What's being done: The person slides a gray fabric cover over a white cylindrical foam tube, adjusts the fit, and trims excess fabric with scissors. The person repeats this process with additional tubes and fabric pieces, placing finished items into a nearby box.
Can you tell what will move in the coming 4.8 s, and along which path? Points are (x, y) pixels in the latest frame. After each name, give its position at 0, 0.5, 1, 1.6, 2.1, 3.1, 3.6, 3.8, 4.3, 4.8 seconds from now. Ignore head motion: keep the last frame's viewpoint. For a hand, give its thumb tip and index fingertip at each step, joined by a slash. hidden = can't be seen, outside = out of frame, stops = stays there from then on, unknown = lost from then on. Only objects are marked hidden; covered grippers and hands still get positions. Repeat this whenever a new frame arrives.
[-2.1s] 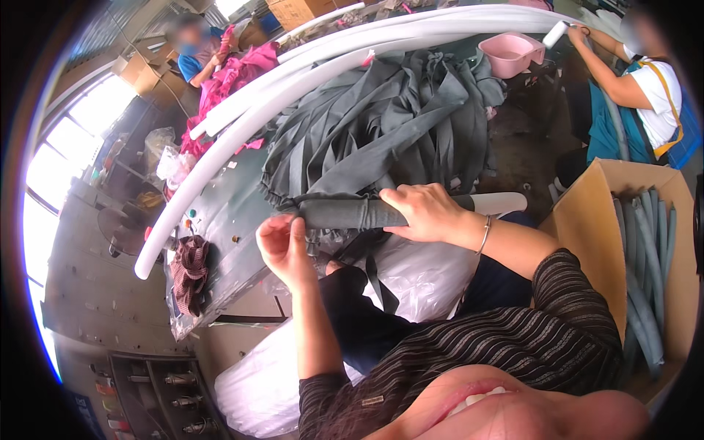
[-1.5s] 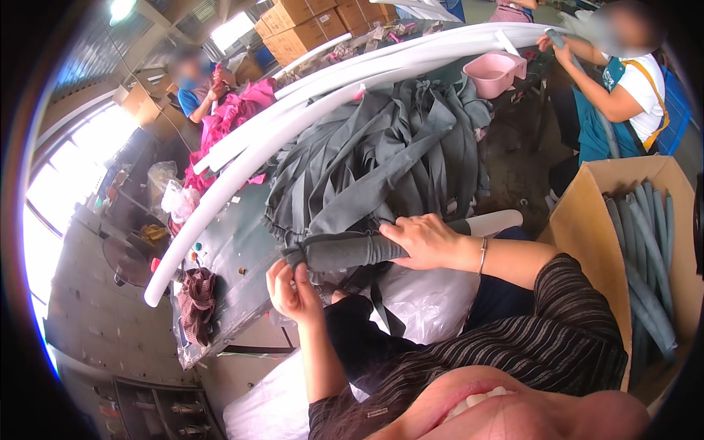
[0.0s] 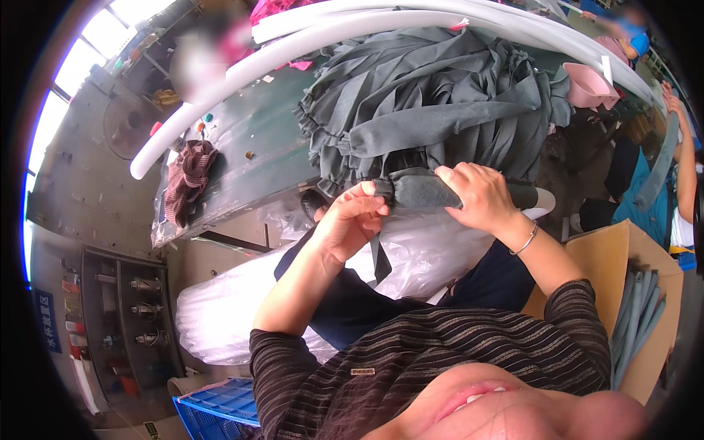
gray fabric cover: (435, 191) (437, 200) (424, 202) (433, 208) (431, 206) (435, 207) (480, 212) (476, 216) (489, 205) (493, 212)
left hand: (375, 200)/(370, 196) (365, 209)/(366, 202) (360, 207)/(356, 199) (384, 218)/(381, 205) (398, 241)/(369, 232) (373, 219)/(393, 203) (389, 242)/(403, 223) (393, 240)/(397, 219) (398, 238)/(399, 235) (413, 237)/(410, 224)
right hand: (450, 204)/(441, 171) (450, 207)/(437, 180) (439, 208)/(428, 182) (440, 216)/(432, 189) (441, 215)/(433, 193) (447, 215)/(439, 191) (424, 231)/(410, 204) (406, 232)/(397, 211) (423, 231)/(423, 213) (425, 223)/(429, 219)

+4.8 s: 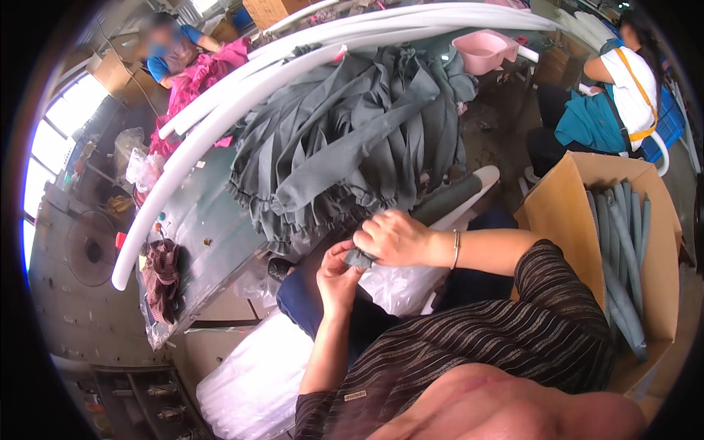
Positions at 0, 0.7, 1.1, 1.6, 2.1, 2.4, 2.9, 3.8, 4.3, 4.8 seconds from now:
gray fabric cover: (429, 210) (418, 216) (422, 212) (419, 210) (421, 217) (424, 195) (403, 205) (404, 205) (342, 226) (351, 231)
white foam tube: (486, 175) (478, 177) (480, 176) (478, 174) (474, 183) (477, 177) (459, 174) (447, 178) (389, 232) (441, 239)
left hand: (365, 262)/(358, 251) (355, 262)/(348, 250) (360, 255)/(362, 250) (352, 263)/(354, 246) (356, 262)/(354, 246) (333, 229)/(332, 222) (334, 248)/(337, 247) (347, 243)/(345, 252) (314, 227)/(316, 235) (323, 224)/(319, 230)
right hand: (370, 246)/(371, 241) (369, 257)/(359, 245) (367, 248)/(363, 238) (363, 251)/(350, 236) (363, 250)/(358, 240) (369, 235)/(357, 208) (346, 249)/(337, 232) (355, 255)/(333, 230) (312, 213)/(326, 214) (352, 258)/(338, 221)

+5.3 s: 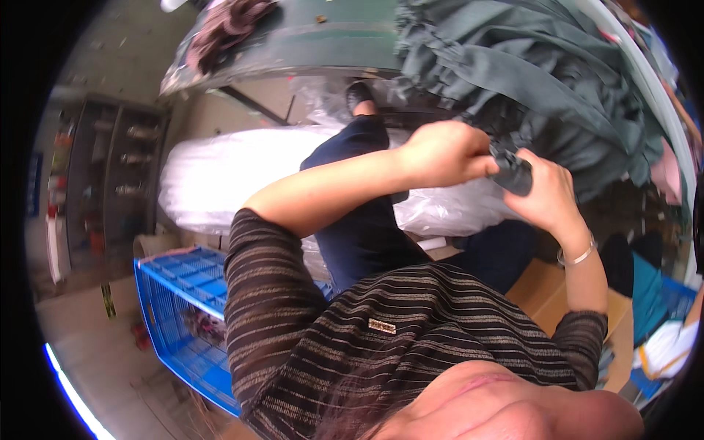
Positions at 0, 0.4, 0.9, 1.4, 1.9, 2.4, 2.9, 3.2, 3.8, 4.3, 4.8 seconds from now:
gray fabric cover: (513, 176) (513, 186) (516, 174) (526, 206) (504, 172) (536, 173) (540, 176) (530, 186) (522, 188) (515, 208) (512, 218)
white foam tube: (517, 183) (518, 191) (530, 184) (576, 242) (577, 217) (571, 220) (549, 186) (569, 235) (530, 200) (523, 216) (616, 231)
left hand: (490, 167)/(474, 161) (494, 185)/(477, 176) (483, 143)/(470, 167) (492, 182)/(489, 187) (454, 145)/(449, 145) (391, 64)/(370, 95) (502, 158)/(518, 142) (479, 177)/(507, 161) (480, 172)/(496, 162) (470, 205)/(475, 188) (467, 220)/(466, 216)
right hand: (512, 188)/(518, 165) (504, 203)/(509, 174) (519, 209)/(518, 166) (504, 149)/(481, 182) (538, 136)/(537, 153) (553, 202)/(547, 175) (534, 206)/(520, 172) (533, 215)/(524, 186) (525, 224)/(519, 183) (527, 240)/(517, 201) (510, 233)/(510, 197)

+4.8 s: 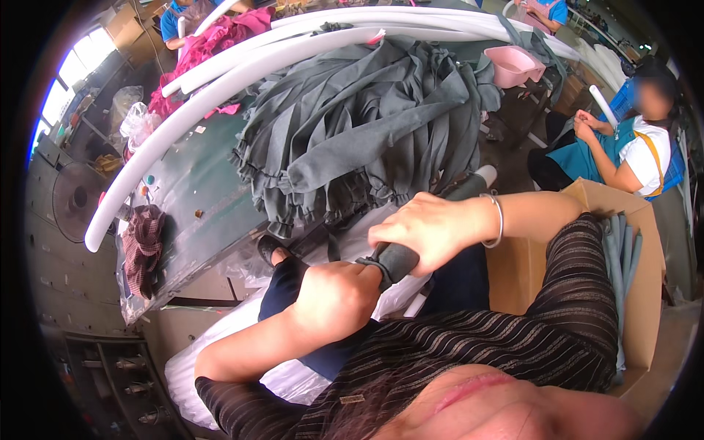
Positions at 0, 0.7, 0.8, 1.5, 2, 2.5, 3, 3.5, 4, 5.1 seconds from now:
gray fabric cover: (398, 257) (401, 268) (397, 268) (382, 204) (365, 223) (403, 203) (452, 203) (425, 242) (398, 214) (431, 180)
white foam tube: (486, 175) (505, 183) (502, 173) (465, 160) (444, 186) (454, 192) (480, 194) (489, 192) (476, 199) (475, 178)
left hand: (369, 288)/(361, 288) (380, 279)/(376, 291) (384, 279)/(373, 287) (309, 246)/(314, 270) (351, 223)/(355, 241) (382, 228)/(383, 246) (408, 248)/(396, 254) (412, 265)/(399, 272) (382, 220)/(373, 219) (340, 194)/(349, 200)
right hand: (410, 266)/(386, 246) (414, 275)/(403, 247) (403, 282)/(401, 246) (405, 188)/(397, 170) (355, 249)/(376, 216) (404, 220)/(414, 221) (384, 238)/(389, 230) (401, 227)/(420, 230) (389, 171)/(381, 171) (364, 218)/(358, 208)

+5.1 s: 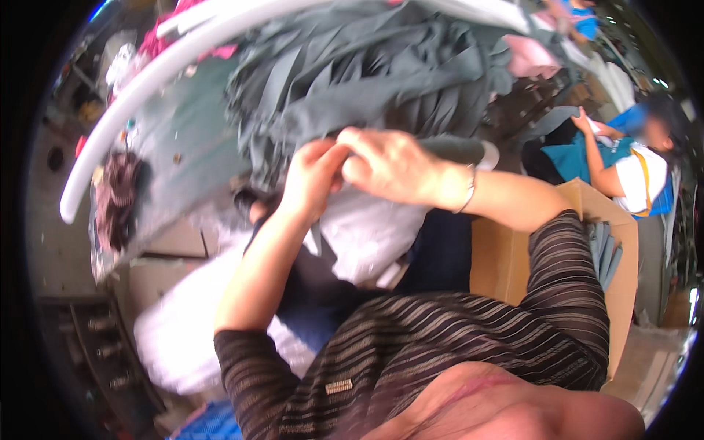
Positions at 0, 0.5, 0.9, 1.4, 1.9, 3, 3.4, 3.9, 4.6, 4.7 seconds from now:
gray fabric cover: (442, 148) (464, 151) (442, 130) (363, 169) (399, 134) (413, 156) (391, 151) (454, 146) (403, 159) (399, 166)
white foam tube: (487, 155) (491, 148) (477, 132) (480, 132) (483, 132) (476, 191) (445, 180) (492, 133) (514, 152) (519, 151)
left hand: (343, 146)/(351, 154) (369, 213)/(354, 199) (343, 195)/(337, 210) (321, 162)/(320, 194) (308, 154)/(308, 184) (190, 215)/(205, 234) (359, 176)/(334, 167) (379, 222)/(344, 228) (345, 196)/(318, 167) (344, 206)/(332, 155)
right hand: (363, 176)/(361, 164) (383, 229)/(386, 197) (362, 202)/(375, 197) (389, 178)/(402, 181) (339, 206)/(347, 197) (425, 155)/(414, 127) (401, 158)/(387, 130) (388, 220)/(377, 193) (439, 169)/(432, 142) (431, 172)/(427, 146)

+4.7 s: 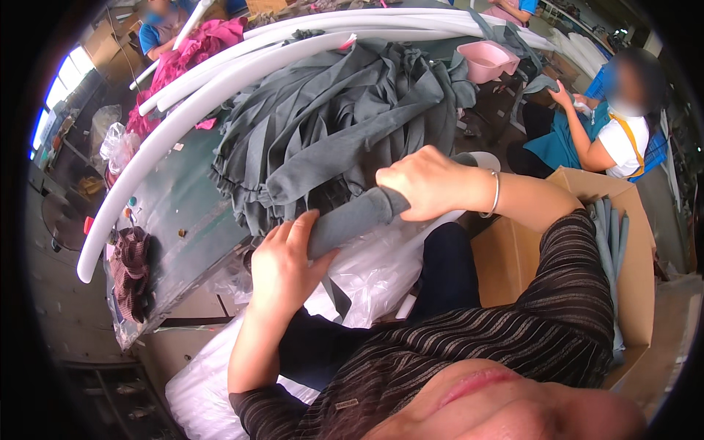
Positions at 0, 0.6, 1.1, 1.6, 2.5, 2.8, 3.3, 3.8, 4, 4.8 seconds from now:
gray fabric cover: (374, 209) (378, 206) (353, 187) (355, 221) (349, 221) (335, 241) (310, 233) (267, 278) (269, 293) (228, 226)
white foam tube: (484, 162) (484, 165) (474, 190) (485, 168) (487, 177) (474, 180) (479, 169) (444, 189) (459, 194) (372, 213)
left hand: (332, 257)/(310, 215) (310, 253)/(301, 220) (254, 255)/(247, 227) (283, 268)/(279, 244) (309, 255)/(302, 226) (319, 259)/(316, 242) (259, 268)/(248, 245) (332, 246)/(327, 229) (323, 258)/(324, 248) (257, 214)/(269, 186)
right hand: (407, 206)/(396, 183) (403, 211)/(369, 168) (430, 163)/(421, 140) (391, 222)/(368, 187) (412, 208)/(406, 182) (369, 234)/(353, 214) (413, 196)/(407, 173) (360, 237)/(340, 208) (384, 244)/(365, 222) (375, 244)/(374, 200)

